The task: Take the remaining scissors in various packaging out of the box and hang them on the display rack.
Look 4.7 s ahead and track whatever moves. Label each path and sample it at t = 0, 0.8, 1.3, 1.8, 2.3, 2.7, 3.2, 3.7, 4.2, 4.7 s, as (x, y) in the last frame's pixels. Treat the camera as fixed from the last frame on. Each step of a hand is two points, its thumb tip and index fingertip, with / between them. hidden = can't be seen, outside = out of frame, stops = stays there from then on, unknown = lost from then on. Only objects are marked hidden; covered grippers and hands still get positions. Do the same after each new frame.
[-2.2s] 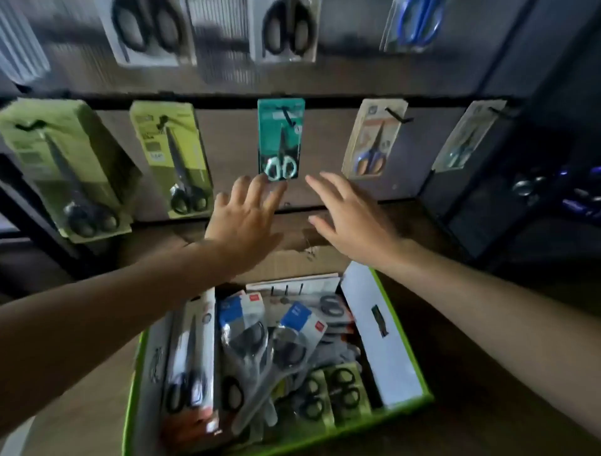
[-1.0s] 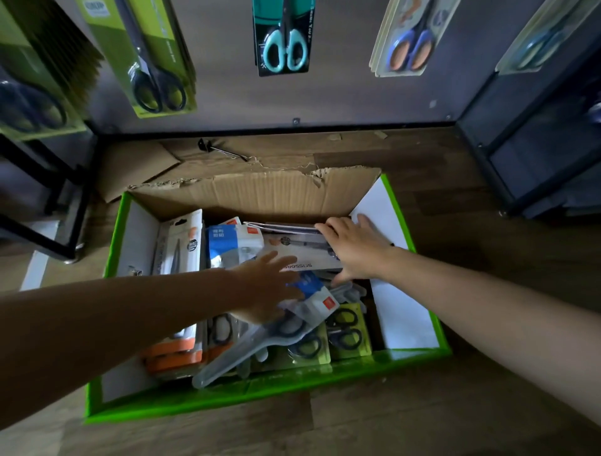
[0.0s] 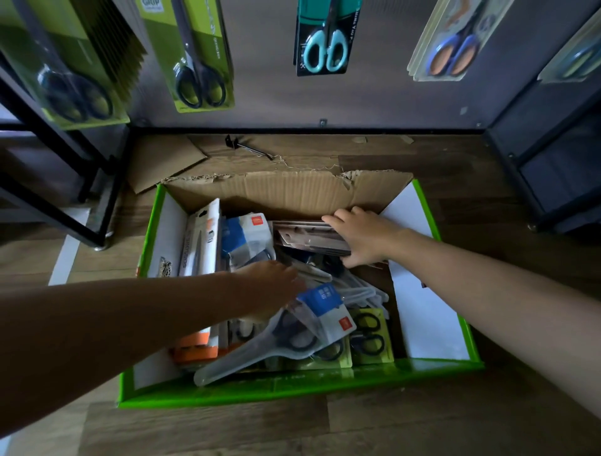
white and orange scissors pack: (315, 239) (305, 228) (326, 244) (288, 268) (283, 223) (294, 189) (291, 201) outside hidden hidden
scissors in clear pouch with blue label: (291, 333) (278, 373) (278, 373) (278, 373) (278, 373) (278, 373) (278, 373) hidden hidden hidden
left hand: (283, 299)/(308, 280) (286, 264)/(296, 262) (327, 199)/(333, 228) (286, 237)/(274, 243) (279, 201)/(273, 194) (301, 197)/(280, 165) (278, 167)/(276, 186) outside unknown
right hand: (341, 262)/(323, 216) (321, 248)/(316, 217) (309, 243)/(322, 209) (299, 250)/(290, 247) (282, 227)/(271, 211) (278, 224)/(292, 179) (284, 200)/(305, 157) outside unknown

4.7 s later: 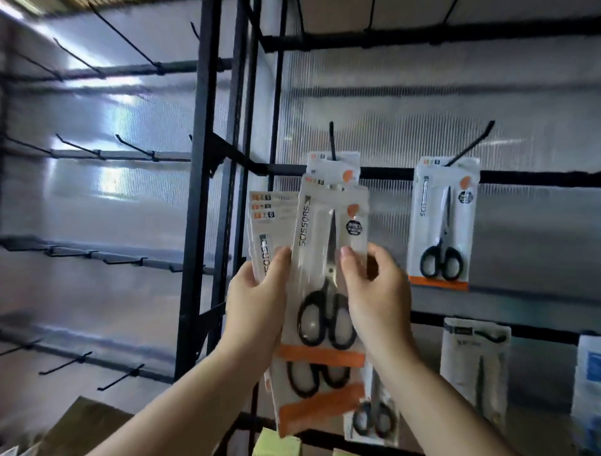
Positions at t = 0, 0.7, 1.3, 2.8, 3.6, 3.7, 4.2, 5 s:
white and orange scissors pack: (329, 273) (332, 186) (335, 214) (328, 210) hidden hidden hidden hidden
white and orange scissors pack: hidden (255, 236) (258, 251) (343, 317) (332, 241) (333, 218) (338, 191) (333, 217)
white and orange scissors pack: hidden hidden hidden hidden (296, 313) (296, 300) (288, 278) (276, 292)
left hand: (289, 243)/(287, 255) (234, 167)/(239, 182) (246, 183)/(247, 202) (295, 266)/(311, 280) (285, 236)/(285, 262) (280, 225)/(282, 247) (268, 207)/(248, 243) (255, 222)/(245, 259)
right hand: (344, 248)/(347, 251) (345, 161)/(360, 122) (351, 187)/(359, 154) (343, 287)/(354, 282) (327, 218)/(352, 178) (326, 194)/(353, 152) (331, 159)/(348, 124) (329, 192)/(351, 162)

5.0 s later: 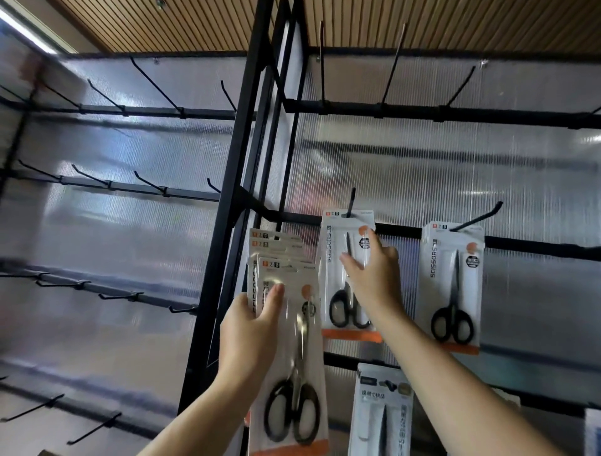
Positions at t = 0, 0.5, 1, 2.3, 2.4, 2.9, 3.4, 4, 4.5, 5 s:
white and orange scissors pack: (347, 275) (344, 274) (343, 275) (350, 237) (350, 237) hidden hidden hidden hidden hidden
white and orange scissors pack: (293, 355) (300, 364) (304, 375) (333, 342) (335, 334) (352, 274) (353, 263) (356, 266) (353, 277) (343, 273)
white and orange scissors pack: hidden hidden hidden hidden hidden (302, 327) (294, 331) (287, 335) (291, 336) (294, 339)
left hand: (277, 281)/(262, 317) (284, 284)/(265, 317) (289, 294)/(269, 328) (292, 276)/(303, 297) (297, 273)/(306, 292) (287, 263)/(286, 287) (276, 267)/(270, 295) (268, 270)/(265, 298) (272, 271)/(269, 297) (276, 273)/(269, 302)
right hand: (345, 251)/(366, 224) (334, 273)/(366, 230) (336, 290)/(366, 243) (334, 294)/(355, 276) (337, 289)/(359, 272) (347, 239)/(382, 202) (348, 235)/(370, 199) (353, 229)/(370, 200) (347, 241)/(361, 220) (326, 272)/(363, 224)

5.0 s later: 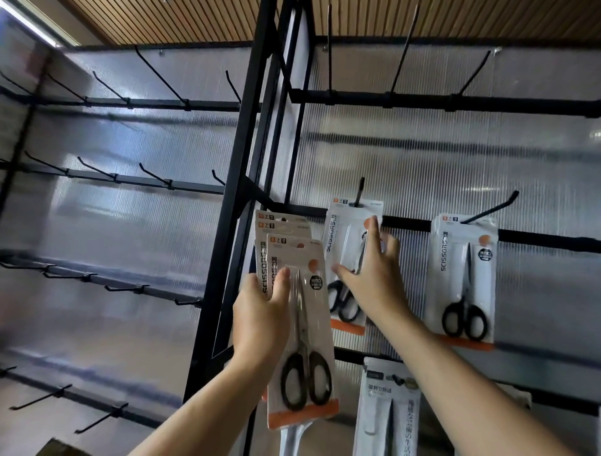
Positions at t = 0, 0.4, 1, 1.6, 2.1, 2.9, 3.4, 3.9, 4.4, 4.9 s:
white and orange scissors pack: (350, 265) (355, 236) hidden hidden hidden hidden hidden hidden hidden hidden
white and orange scissors pack: (300, 331) (313, 326) (353, 268) (359, 268) (352, 263) hidden hidden hidden hidden hidden
white and orange scissors pack: hidden hidden (300, 288) (293, 294) (299, 299) (357, 263) (358, 255) (364, 260) (368, 258) (364, 267)
left hand: (283, 264)/(275, 294) (295, 257)/(284, 290) (275, 247)/(286, 272) (267, 252)/(274, 281) (280, 254)/(283, 285) (278, 249)/(289, 276) (265, 250)/(274, 277) (267, 248)/(275, 275) (271, 251)/(279, 279) (270, 254)/(278, 281)
right hand: (333, 264)/(371, 216) (324, 265)/(347, 237) (344, 230)/(388, 190) (350, 230)/(372, 201) (339, 250)/(370, 215) (350, 238)/(393, 199) (353, 227)/(372, 192) (358, 227)/(374, 198) (361, 226)/(377, 193) (358, 234)/(376, 204)

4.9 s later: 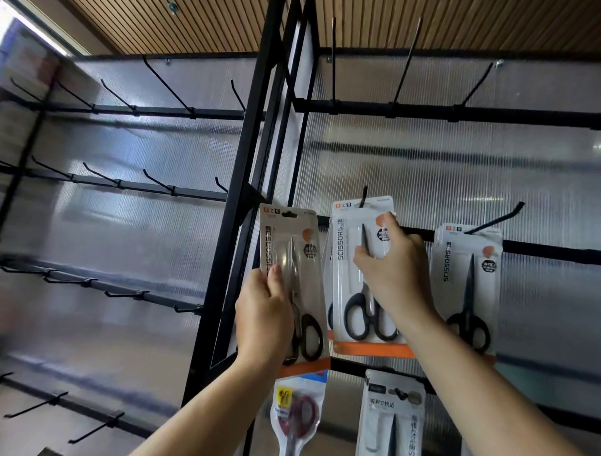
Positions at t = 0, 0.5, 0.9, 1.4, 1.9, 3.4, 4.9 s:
white and orange scissors pack: (366, 276) (357, 275) (377, 257) hidden hidden hidden hidden
white and orange scissors pack: (296, 288) (306, 284) (339, 265) (360, 271) (356, 276) hidden hidden
left hand: (271, 262)/(279, 290) (285, 257)/(293, 284) (313, 239)/(322, 262) (343, 245)/(338, 202) (337, 246)/(335, 205) outside outside
right hand: (360, 243)/(379, 213) (339, 276)/(373, 225) (375, 216)/(391, 182) (370, 211)/(386, 179) (367, 217)/(379, 193) outside outside

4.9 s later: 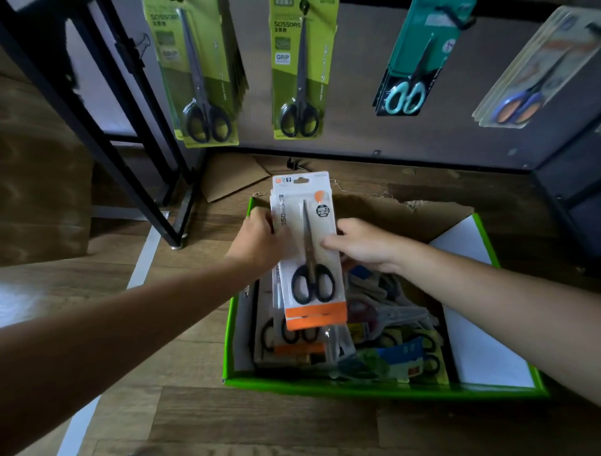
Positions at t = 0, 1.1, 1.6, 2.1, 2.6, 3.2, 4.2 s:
white and orange scissors pack: (310, 249) (316, 290) (336, 280) (352, 262) (377, 211) (356, 174) hidden
stack of white and orange scissors packs: hidden hidden (295, 301) (307, 281) (307, 229) (304, 181) hidden
right hand: (321, 243)/(317, 241) (304, 270)/(316, 263) (331, 263)/(336, 258) (351, 246)/(341, 240) (372, 195)/(363, 194) (354, 161)/(351, 146) unknown

